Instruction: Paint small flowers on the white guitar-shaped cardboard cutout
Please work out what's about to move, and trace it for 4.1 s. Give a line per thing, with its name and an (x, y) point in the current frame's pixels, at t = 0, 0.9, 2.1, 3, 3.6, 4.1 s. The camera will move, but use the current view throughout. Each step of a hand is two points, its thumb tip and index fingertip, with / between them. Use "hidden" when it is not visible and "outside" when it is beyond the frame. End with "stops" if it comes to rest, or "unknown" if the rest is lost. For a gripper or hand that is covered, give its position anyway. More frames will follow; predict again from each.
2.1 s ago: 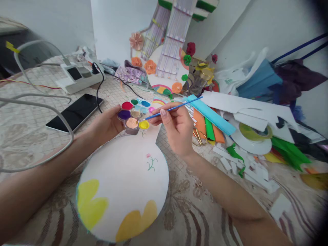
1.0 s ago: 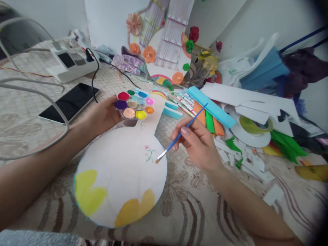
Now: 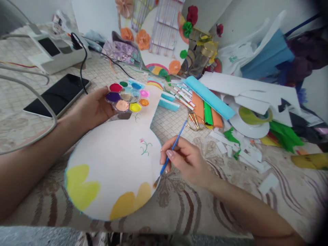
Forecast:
blue paintbrush: (170, 154) (169, 155) (172, 148) (179, 141) (186, 140) (172, 152)
right hand: (168, 151)/(165, 152) (166, 152)/(162, 153) (169, 149)/(166, 147) (174, 143)/(171, 143) (182, 139)/(179, 140) (171, 150)/(167, 150)

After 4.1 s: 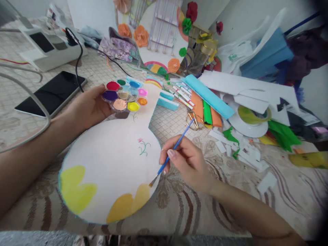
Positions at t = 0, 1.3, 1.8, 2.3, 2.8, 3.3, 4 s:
blue paintbrush: (172, 152) (169, 154) (173, 148) (184, 134) (176, 143) (178, 144) (180, 138)
right hand: (170, 151)/(166, 151) (166, 156)/(162, 154) (169, 149)/(165, 149) (177, 138)/(175, 137) (175, 141)/(171, 142) (174, 143)/(170, 144) (175, 140)/(173, 142)

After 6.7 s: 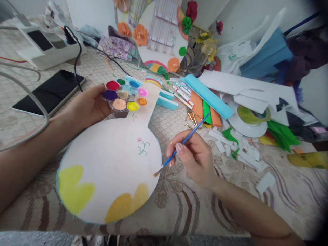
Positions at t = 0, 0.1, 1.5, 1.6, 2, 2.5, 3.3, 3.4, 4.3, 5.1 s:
blue paintbrush: (181, 146) (170, 159) (189, 119) (183, 119) (181, 114) (176, 115) (161, 135) (160, 134) (156, 71) (163, 104)
left hand: (106, 86)/(116, 87) (106, 87)/(116, 87) (106, 87)/(117, 86) (106, 87)/(117, 86) (103, 87)/(114, 87) (104, 88)/(117, 86) (100, 86)/(111, 85) (100, 87)/(111, 85) (105, 89)/(116, 84) (99, 85)/(109, 82)
right hand: (173, 150)/(170, 150) (166, 160)/(162, 159) (184, 119)/(181, 120) (180, 118)/(177, 119) (176, 115)/(174, 116) (169, 115)/(167, 118) (162, 120)/(160, 126) (163, 119)/(161, 124) (142, 80)/(136, 76) (163, 96)/(160, 98)

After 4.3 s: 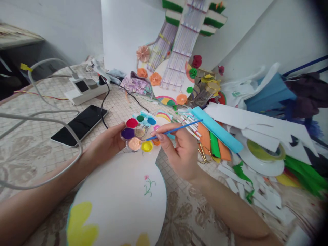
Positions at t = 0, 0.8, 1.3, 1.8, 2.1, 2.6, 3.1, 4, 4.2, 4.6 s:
flower-shaped paint palette: (140, 133) (135, 127) stops
blue paintbrush: (172, 131) (174, 149) (172, 171) (177, 160) (176, 174) (179, 172) (179, 175) (177, 172) (171, 173) (170, 173)
left hand: (124, 126)/(135, 123) (120, 121)/(128, 120) stops
right hand: (160, 136)/(156, 134) (175, 143)/(172, 142) (170, 165)/(168, 166) (174, 159)/(173, 160) (172, 175)/(171, 176) (176, 173)/(175, 175) (173, 179)/(172, 180) (173, 174)/(174, 175) (169, 170)/(169, 170) (167, 170)/(168, 170)

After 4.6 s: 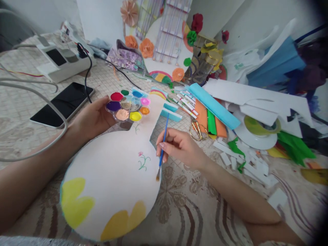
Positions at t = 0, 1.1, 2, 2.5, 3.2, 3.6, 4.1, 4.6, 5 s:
blue paintbrush: (163, 147) (172, 141) (172, 149) (175, 143) (204, 183) (205, 163) (198, 158) (189, 164) (186, 161)
right hand: (160, 145)/(161, 145) (167, 138)/(169, 138) (169, 150)/(168, 150) (172, 146)/(172, 145) (192, 187)/(186, 192) (197, 166)/(195, 168) (193, 160)/(190, 164) (189, 163)/(187, 165) (187, 158)/(185, 161)

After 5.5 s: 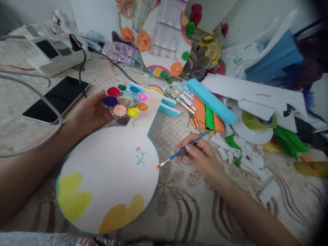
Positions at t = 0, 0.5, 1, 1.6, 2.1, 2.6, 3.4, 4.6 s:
blue paintbrush: (183, 149) (183, 147) (183, 146) (177, 145) (177, 141) (180, 132) (178, 133) (170, 137)
right hand: (185, 145)/(184, 149) (187, 144)/(185, 146) (185, 142)/(184, 145) (179, 143)/(180, 143) (176, 140)/(175, 143) (177, 131)/(176, 134) (177, 129)/(176, 132) (173, 129)/(173, 132)

